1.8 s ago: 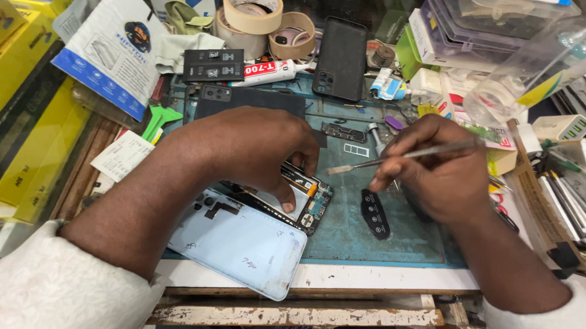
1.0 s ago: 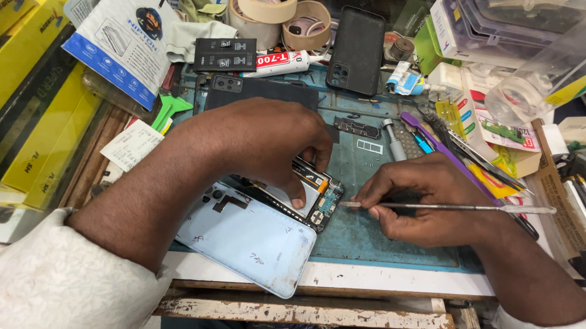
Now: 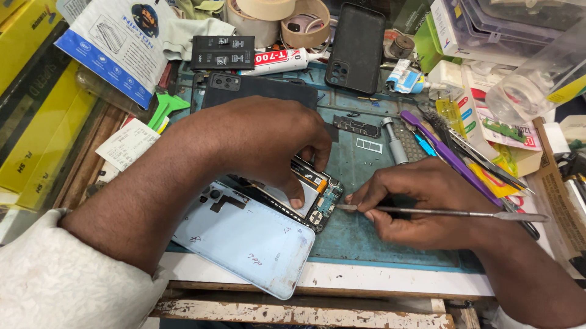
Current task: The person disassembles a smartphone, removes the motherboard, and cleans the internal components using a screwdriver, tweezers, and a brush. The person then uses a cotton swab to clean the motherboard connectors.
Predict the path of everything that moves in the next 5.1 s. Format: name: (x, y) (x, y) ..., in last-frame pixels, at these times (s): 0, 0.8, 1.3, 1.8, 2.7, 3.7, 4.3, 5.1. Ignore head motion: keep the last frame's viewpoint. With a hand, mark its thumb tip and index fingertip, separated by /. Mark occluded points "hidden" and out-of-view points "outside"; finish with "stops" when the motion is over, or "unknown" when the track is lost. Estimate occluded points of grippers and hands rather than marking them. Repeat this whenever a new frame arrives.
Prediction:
thin double-ended metal pry spatula: (442, 212) (447, 212) (442, 212) (439, 217) (442, 218) (439, 218) (447, 219) (453, 201)
right hand: (371, 220)/(373, 209) (371, 221)/(375, 212) (369, 221)/(373, 212) (369, 225)/(369, 214) (372, 225)/(374, 216) (370, 225)/(373, 216) (372, 227)/(375, 218) (376, 204)/(380, 198)

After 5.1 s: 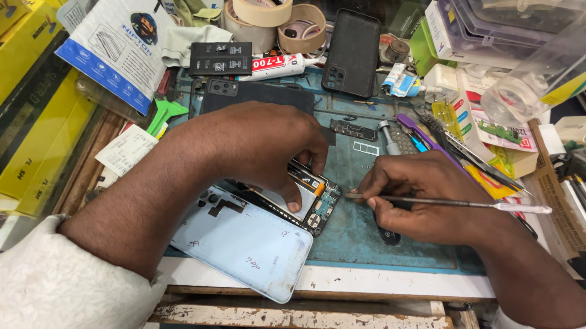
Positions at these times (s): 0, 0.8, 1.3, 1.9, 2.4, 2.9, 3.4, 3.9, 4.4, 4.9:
thin double-ended metal pry spatula: (447, 202) (440, 198) (444, 196) (445, 199) (443, 200) (437, 200) (441, 200) (446, 199) (439, 207) (439, 221)
right hand: (372, 206)/(375, 200) (372, 203)/(374, 198) (373, 199)/(376, 198) (375, 201)/(377, 197) (370, 200)/(373, 197) (368, 199)/(371, 196) (368, 198)/(372, 195) (370, 197)/(374, 193) (366, 212)/(366, 204) (363, 230)/(366, 218)

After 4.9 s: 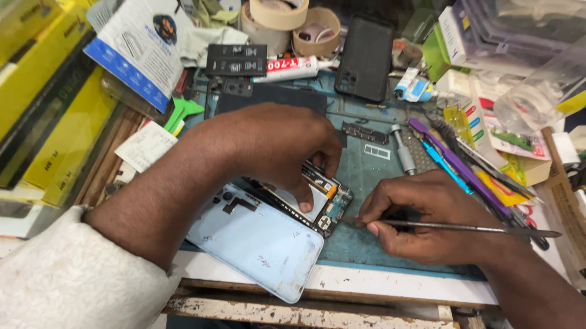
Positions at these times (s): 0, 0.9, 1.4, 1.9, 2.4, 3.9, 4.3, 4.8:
thin double-ended metal pry spatula: (451, 227) (454, 233) (447, 229) (455, 229) (461, 230) (439, 226) (455, 207) (450, 196)
left hand: (306, 216)/(325, 178) (305, 218)/(323, 180) (306, 218)/(327, 180) (306, 217)/(327, 178) (308, 216)/(328, 178) (327, 181)/(331, 178) (333, 180)/(323, 179) (309, 207)/(316, 172)
right hand: (373, 233)/(376, 221) (373, 238)/(380, 229) (373, 230)/(379, 223) (373, 230)/(383, 224) (374, 231)/(383, 224) (378, 207)/(373, 188) (385, 201)/(384, 186) (380, 198)/(373, 189)

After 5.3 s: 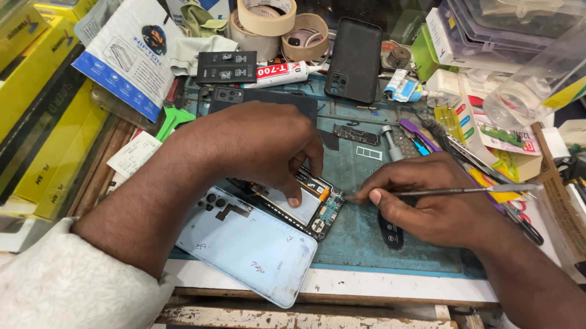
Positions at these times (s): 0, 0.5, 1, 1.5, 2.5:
thin double-ended metal pry spatula: (443, 192) (441, 191) (439, 194) (442, 192) (451, 202)
right hand: (377, 199)/(362, 194) (376, 198)/(366, 197) (373, 200)/(365, 197) (371, 193)/(362, 191) (376, 209)/(368, 208)

